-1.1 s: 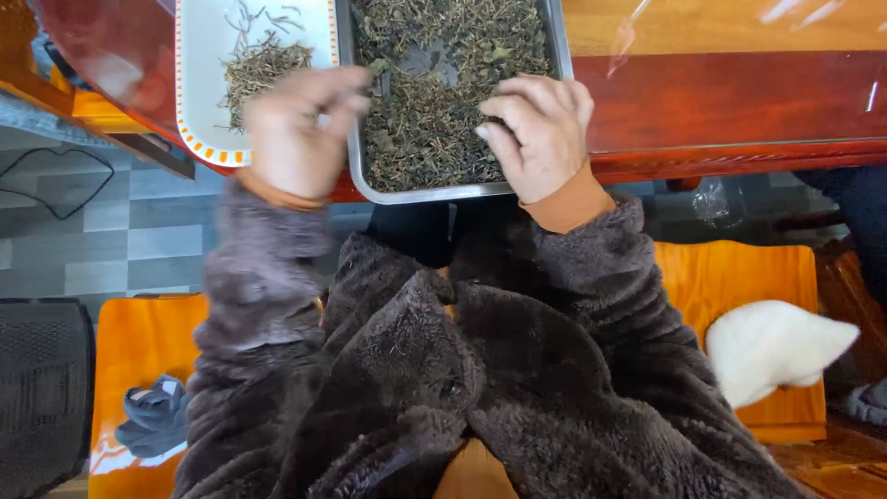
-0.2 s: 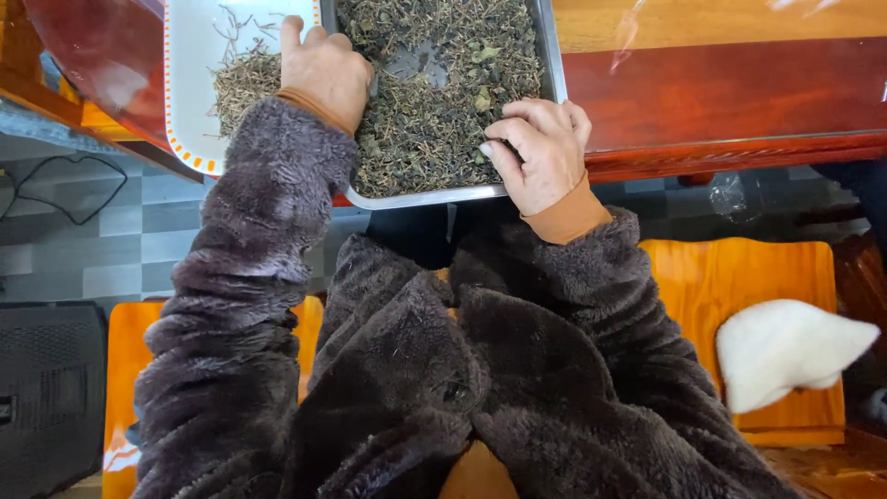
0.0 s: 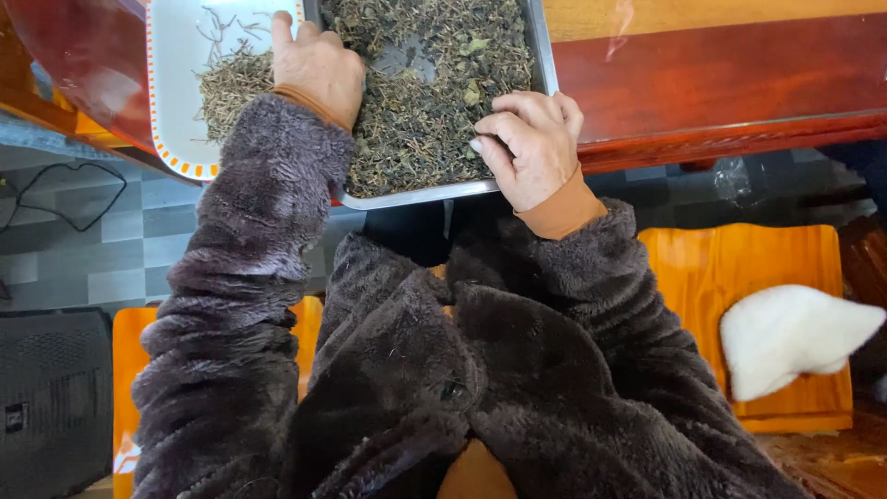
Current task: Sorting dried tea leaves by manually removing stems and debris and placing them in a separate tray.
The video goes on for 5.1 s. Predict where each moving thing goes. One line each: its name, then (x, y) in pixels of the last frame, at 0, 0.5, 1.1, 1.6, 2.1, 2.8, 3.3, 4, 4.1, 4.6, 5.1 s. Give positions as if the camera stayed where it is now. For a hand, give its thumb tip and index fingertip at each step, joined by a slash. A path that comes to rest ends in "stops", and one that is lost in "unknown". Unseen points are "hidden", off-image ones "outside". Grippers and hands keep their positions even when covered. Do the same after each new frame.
thin dried tea stem: hidden hidden hidden hidden (427, 107) (418, 111) (351, 86) hidden hidden hidden hidden
left hand: (346, 80)/(345, 81) (352, 75)/(345, 80) (408, 113)/(409, 110) (440, 130)/(422, 126) (412, 108)/(424, 105) (403, 105)/(402, 114) (343, 83)/(337, 92) (365, 110)/(372, 94) (376, 114)/(382, 101) (417, 130)/(411, 123) (225, 79)/(230, 76)
right hand: (476, 136)/(480, 131) (460, 131)/(455, 139) (444, 103)/(445, 109) (427, 98)/(423, 104) (438, 101)/(445, 111) (436, 105)/(440, 121) (424, 125)/(411, 125) (411, 112)/(405, 105) (402, 112)/(393, 81) (422, 107)/(441, 118) (453, 132)/(461, 128)

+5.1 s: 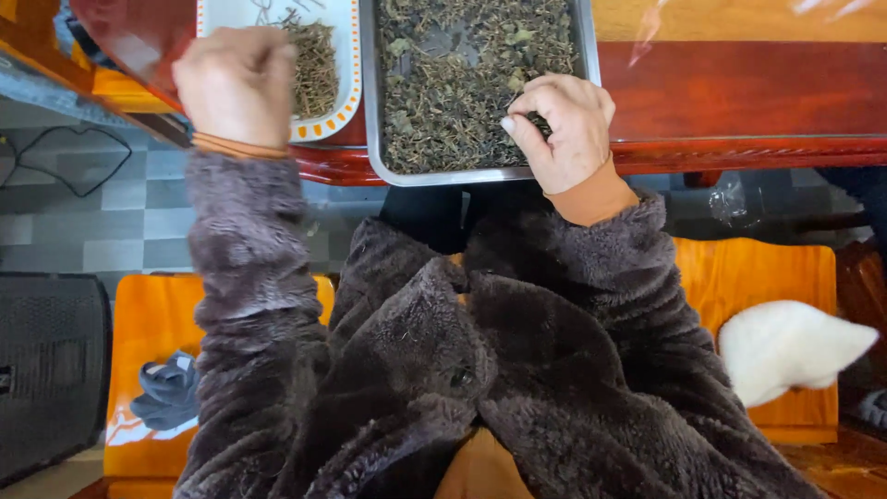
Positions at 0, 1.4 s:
left hand: (286, 44)/(292, 42) (429, 89)/(414, 101)

